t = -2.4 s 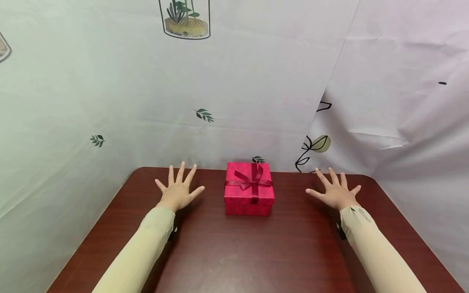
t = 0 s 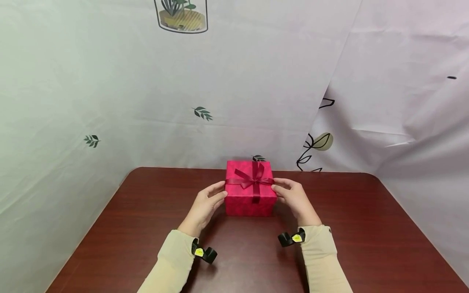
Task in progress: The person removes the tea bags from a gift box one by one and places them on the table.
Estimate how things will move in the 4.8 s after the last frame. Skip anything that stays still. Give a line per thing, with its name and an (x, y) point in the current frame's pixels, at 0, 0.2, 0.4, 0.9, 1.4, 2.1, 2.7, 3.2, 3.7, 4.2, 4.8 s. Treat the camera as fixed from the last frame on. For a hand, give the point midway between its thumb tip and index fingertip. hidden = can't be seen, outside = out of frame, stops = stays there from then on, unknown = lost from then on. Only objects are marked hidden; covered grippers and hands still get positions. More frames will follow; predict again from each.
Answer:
red gift box lid with bow: (250, 181) (250, 180) (250, 178) (250, 174) (240, 171) (210, 171) (189, 178) (187, 189) (188, 196) stops
left hand: (222, 189) (222, 188) (222, 186) (220, 184) (207, 180) (176, 175) (156, 179) (157, 189) (160, 196) (162, 198) (162, 192)
right hand: (271, 184) (272, 182) (272, 180) (273, 177) (263, 178) (231, 184) (205, 193) (200, 200) (202, 204) stops

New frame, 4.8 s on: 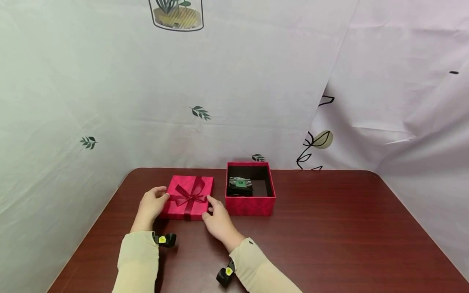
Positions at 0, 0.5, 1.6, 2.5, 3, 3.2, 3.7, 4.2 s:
left hand: (161, 193) (173, 178) (224, 193) unknown
right hand: (201, 206) (212, 191) (246, 173) (244, 181) (246, 175) (245, 173) (240, 179) (249, 174)

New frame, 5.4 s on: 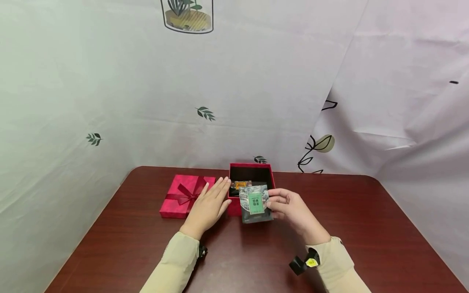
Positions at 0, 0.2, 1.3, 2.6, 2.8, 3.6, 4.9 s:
green-label tea bag: (256, 203) (254, 215) (240, 236) stops
right hand: (264, 201) (261, 213) (248, 235) (248, 236) (247, 235) (257, 195) (246, 181)

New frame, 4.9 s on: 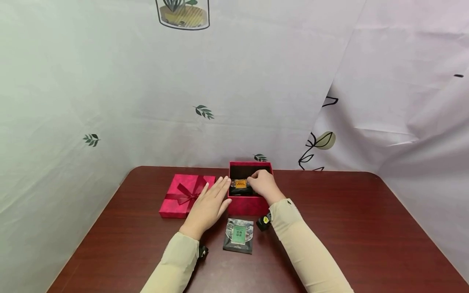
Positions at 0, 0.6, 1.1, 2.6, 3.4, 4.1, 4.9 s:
orange-label tea bag: (241, 186) (241, 184) (240, 183) (246, 176) (257, 189) (261, 217) (266, 234)
right hand: (246, 180) (246, 179) (245, 179) (254, 177) (269, 192) (272, 219) (276, 235)

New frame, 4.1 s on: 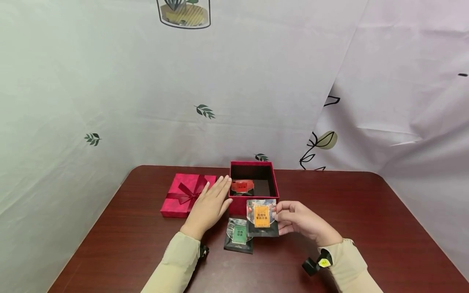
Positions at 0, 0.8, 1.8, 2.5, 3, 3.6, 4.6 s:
orange-label tea bag: (262, 217) (267, 234) (267, 237) stops
right hand: (273, 219) (277, 235) (278, 237) (265, 215) (264, 184) (250, 175) (248, 177)

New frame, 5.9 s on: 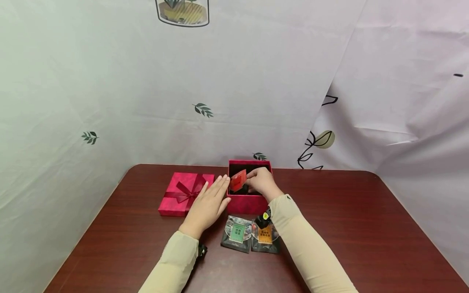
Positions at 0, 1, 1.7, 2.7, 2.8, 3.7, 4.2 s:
red tea bag: (238, 181) (242, 172) (254, 179) (279, 221) (282, 222) (297, 237) (296, 237)
right hand: (240, 181) (248, 174) (266, 181) (290, 222) (293, 224) (308, 238) (305, 238)

